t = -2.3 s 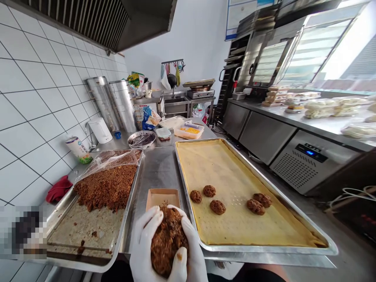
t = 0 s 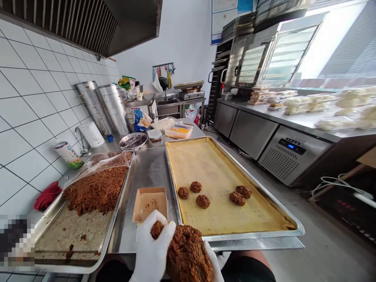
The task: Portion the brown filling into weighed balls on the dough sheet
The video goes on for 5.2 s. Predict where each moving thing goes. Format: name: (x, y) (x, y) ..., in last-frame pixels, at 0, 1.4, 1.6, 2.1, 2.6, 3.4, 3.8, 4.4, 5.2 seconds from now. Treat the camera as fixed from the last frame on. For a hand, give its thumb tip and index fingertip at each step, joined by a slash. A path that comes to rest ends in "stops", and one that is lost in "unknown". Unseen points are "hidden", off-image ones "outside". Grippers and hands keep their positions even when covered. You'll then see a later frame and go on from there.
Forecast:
large lump of brown filling: (189, 255) hidden (214, 263) (206, 266) (202, 265) (197, 263) (206, 261) (206, 257) (195, 260)
small brown filling ball: (157, 230) (146, 210) stops
left hand: (169, 223)/(164, 237) (194, 263)/(198, 244) (190, 259)/(195, 243) (183, 258)/(194, 246) (176, 257)/(188, 250) (168, 249)/(171, 240) (143, 204)/(145, 205) (133, 205)/(133, 200) (179, 255)/(171, 253)

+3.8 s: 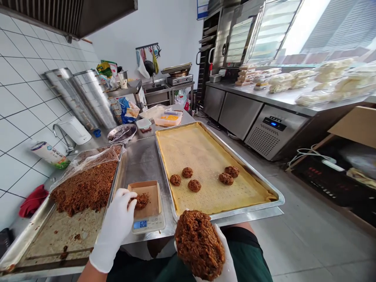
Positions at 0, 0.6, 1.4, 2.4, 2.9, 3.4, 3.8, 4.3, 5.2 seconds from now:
large lump of brown filling: (199, 244) (199, 239) (187, 246) (197, 241) (197, 244) (195, 242) (196, 239) (197, 243) (195, 245)
left hand: (134, 198)/(138, 197) (122, 201)/(122, 195) (172, 244)/(164, 242) (156, 234)/(161, 229) (171, 247)/(177, 239) (160, 240)/(167, 233) (168, 237)/(171, 236) (164, 235)/(173, 231) (140, 203)/(142, 197)
right hand: (211, 222)/(197, 215) (211, 219)/(194, 213) (197, 221)/(180, 216) (208, 220)/(194, 213) (208, 222)/(188, 215) (207, 221)/(191, 212) (209, 220)/(195, 212) (208, 222)/(194, 214) (205, 221)/(188, 214)

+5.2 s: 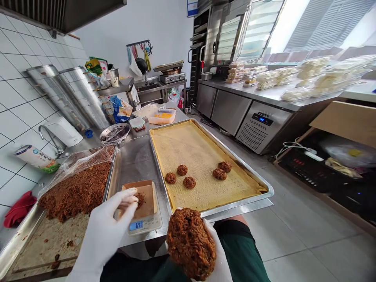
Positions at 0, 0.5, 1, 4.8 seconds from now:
large lump of brown filling: (191, 243) (196, 237) (195, 236) (211, 236)
small brown filling ball: (137, 200) (137, 200) (137, 200) (143, 208)
left hand: (133, 204)/(135, 198) (125, 201)/(133, 199) (114, 201)/(121, 196) (144, 195)/(147, 201)
right hand: (200, 217)/(183, 212) (207, 215)/(191, 209) (205, 215)/(190, 209) (223, 211)/(212, 199)

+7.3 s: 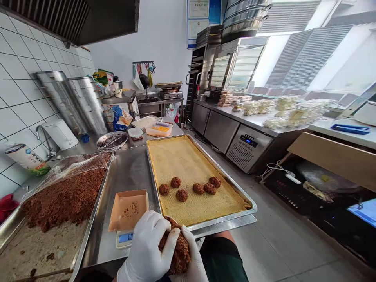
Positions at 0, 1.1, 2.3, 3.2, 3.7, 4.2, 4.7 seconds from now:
large lump of brown filling: (176, 246) (181, 241) (187, 237) (184, 234) (185, 232) (182, 235) (180, 243)
small brown filling ball: hidden (160, 231) (138, 227) (116, 195) (127, 203) stops
left hand: (172, 231)/(170, 235) (169, 219)/(168, 224) (146, 231)/(152, 213) (129, 189)/(125, 199) (112, 206)/(114, 199) (111, 212)/(112, 206) (154, 227)/(160, 215)
right hand: (184, 223)/(172, 217) (192, 229)/(184, 218) (200, 220)/(185, 213) (198, 218)/(187, 212) (197, 217)/(185, 210) (195, 219)/(184, 212) (194, 224)/(182, 218)

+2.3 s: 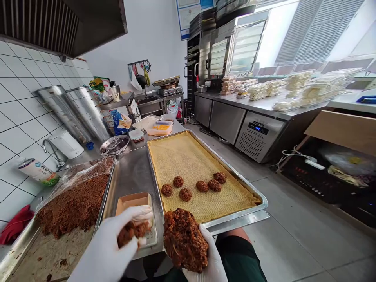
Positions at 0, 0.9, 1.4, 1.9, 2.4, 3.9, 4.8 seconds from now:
large lump of brown filling: (185, 240) (183, 237) (184, 235) (181, 238) (177, 248) (174, 251) (182, 245)
small brown filling ball: (132, 233) (115, 200) (126, 208) stops
left hand: (138, 237)/(144, 218) (125, 194)/(123, 204) (107, 213)/(109, 206) (105, 219)/(107, 213) (147, 232)/(154, 220) (144, 232)/(153, 234) (118, 202)/(125, 200)
right hand: (198, 221)/(183, 215) (196, 220)/(185, 214) (195, 219)/(184, 212) (193, 221)/(183, 214) (190, 227)/(179, 221) (188, 230)/(178, 225) (194, 224)/(184, 218)

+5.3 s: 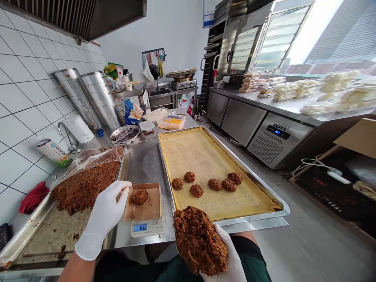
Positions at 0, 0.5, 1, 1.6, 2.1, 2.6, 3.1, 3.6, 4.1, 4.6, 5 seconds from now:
large lump of brown filling: (199, 240) (202, 242) (202, 241) (202, 242) (204, 241) (205, 239) (207, 240) (207, 236) (208, 236) (210, 236) (224, 237)
small brown filling ball: (139, 197) (142, 196) (143, 194) (138, 203) (140, 201) (139, 200) (141, 199) (139, 195) (139, 195) (162, 193) (178, 192)
left hand: (127, 190)/(132, 187) (143, 195)/(145, 188) (148, 192)/(150, 190) (142, 190)/(139, 189) (144, 183)/(141, 195) (134, 182)/(145, 193) (142, 182)/(147, 184) (138, 182)/(144, 187) (143, 184)/(146, 182) unknown
right hand: (215, 223)/(202, 215) (216, 224)/(203, 217) (217, 223)/(203, 214) (216, 224)/(201, 216) (219, 223)/(204, 215) (216, 221)/(198, 214) (219, 221)/(200, 215) (220, 225)/(210, 215) unknown

